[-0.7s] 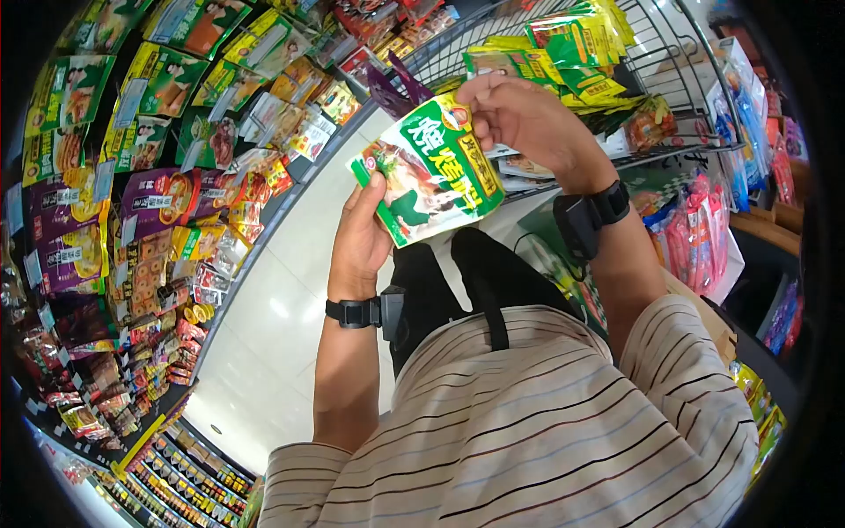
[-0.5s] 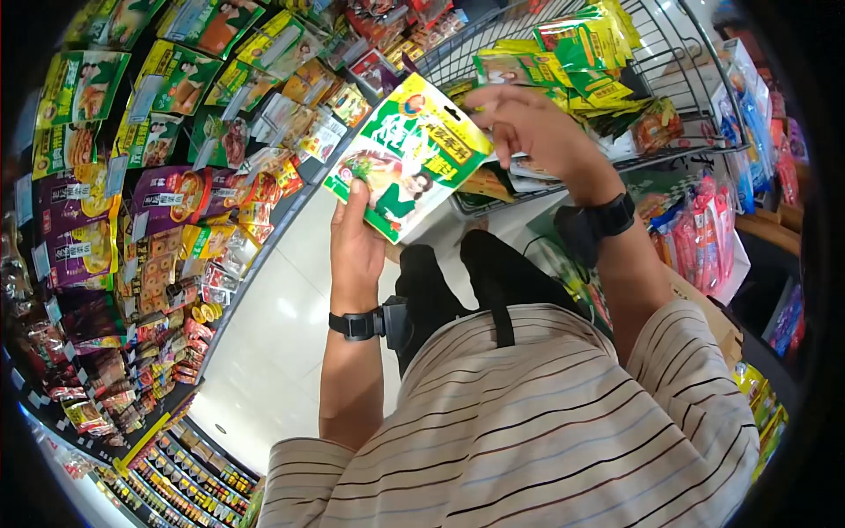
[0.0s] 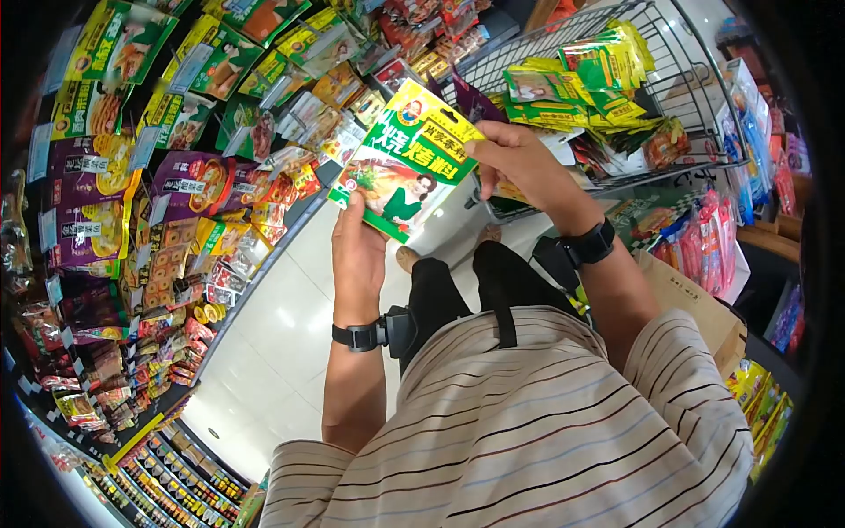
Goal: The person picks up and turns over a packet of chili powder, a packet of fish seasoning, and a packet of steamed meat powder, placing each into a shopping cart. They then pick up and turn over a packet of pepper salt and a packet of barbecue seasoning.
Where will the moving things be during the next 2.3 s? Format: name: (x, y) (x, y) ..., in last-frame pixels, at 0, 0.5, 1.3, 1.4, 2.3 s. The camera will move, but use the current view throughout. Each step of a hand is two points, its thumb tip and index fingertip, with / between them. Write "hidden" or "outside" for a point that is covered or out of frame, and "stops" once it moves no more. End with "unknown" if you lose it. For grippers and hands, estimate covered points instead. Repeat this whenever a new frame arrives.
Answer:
green and yellow barbecue seasoning packet: (407, 161) (348, 182) (309, 201) (305, 205) (255, 222)
left hand: (354, 195)/(372, 175) (308, 220)/(325, 202) (282, 243)/(294, 226) (279, 247)/(290, 229) (234, 265)/(245, 242)
right hand: (471, 145)/(469, 159) (400, 150)/(394, 156) (356, 162)/(352, 167) (352, 168)/(347, 174) (286, 224)/(283, 219)

